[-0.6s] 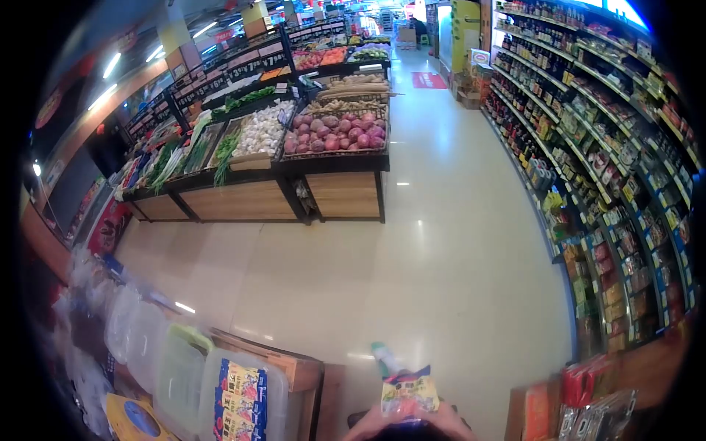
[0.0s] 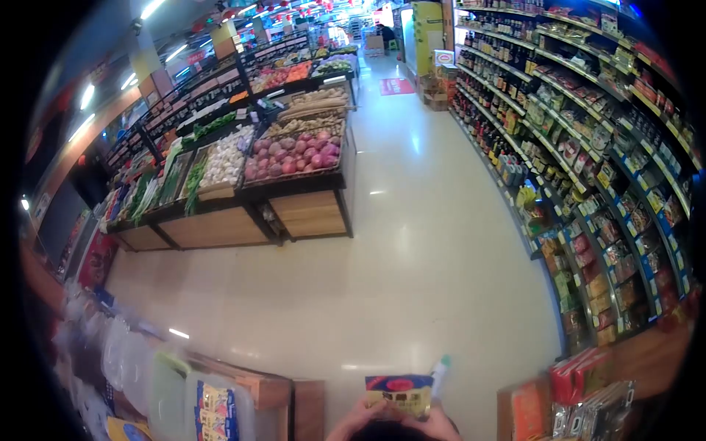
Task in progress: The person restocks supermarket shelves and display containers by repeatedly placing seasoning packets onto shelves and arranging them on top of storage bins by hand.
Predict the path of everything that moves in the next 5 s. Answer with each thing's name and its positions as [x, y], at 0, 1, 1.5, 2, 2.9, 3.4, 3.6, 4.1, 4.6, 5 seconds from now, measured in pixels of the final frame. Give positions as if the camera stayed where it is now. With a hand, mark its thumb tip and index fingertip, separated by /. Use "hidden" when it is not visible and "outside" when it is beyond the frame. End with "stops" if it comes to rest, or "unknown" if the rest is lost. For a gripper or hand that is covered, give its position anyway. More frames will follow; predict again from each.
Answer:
yellow and blue seasoning packet: [399, 398] [557, 279] [569, 244] [553, 221] [551, 166] [555, 156] [555, 153] [567, 137] [606, 104] [615, 111]
left hand: [383, 401]/[389, 397] [557, 283]/[555, 279] [564, 246]/[562, 253] [553, 219]/[551, 224] [546, 163]/[542, 161] [555, 154]/[551, 155] [556, 149]/[553, 151] [560, 137]/[560, 140] [598, 104]/[601, 97] [607, 113]/[608, 107]
right hand: [407, 421]/[406, 412] [575, 282]/[571, 283] [576, 247]/[572, 248] [558, 229]/[555, 231] [551, 168]/[549, 168] [557, 157]/[557, 157] [558, 155]/[559, 158] [573, 134]/[574, 135] [612, 104]/[618, 108] [623, 114]/[630, 113]

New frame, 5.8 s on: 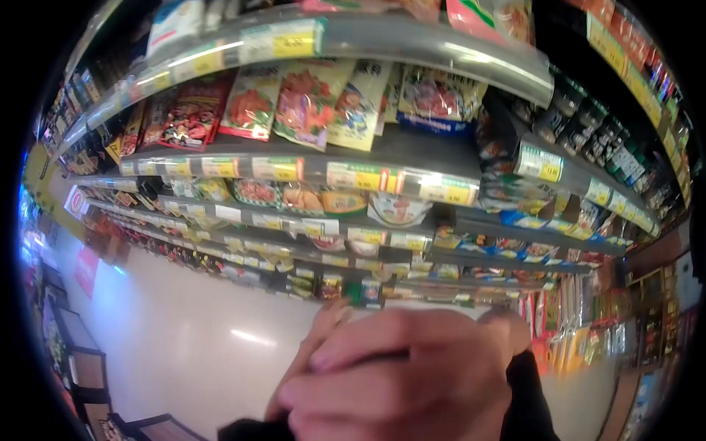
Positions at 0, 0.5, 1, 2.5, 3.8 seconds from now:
left hand: [350, 317]/[347, 306] [338, 424]/[336, 424] [406, 425]/[403, 425] outside outside
right hand: [338, 434]/[337, 428] [440, 325]/[450, 322] [425, 363]/[418, 362] outside outside

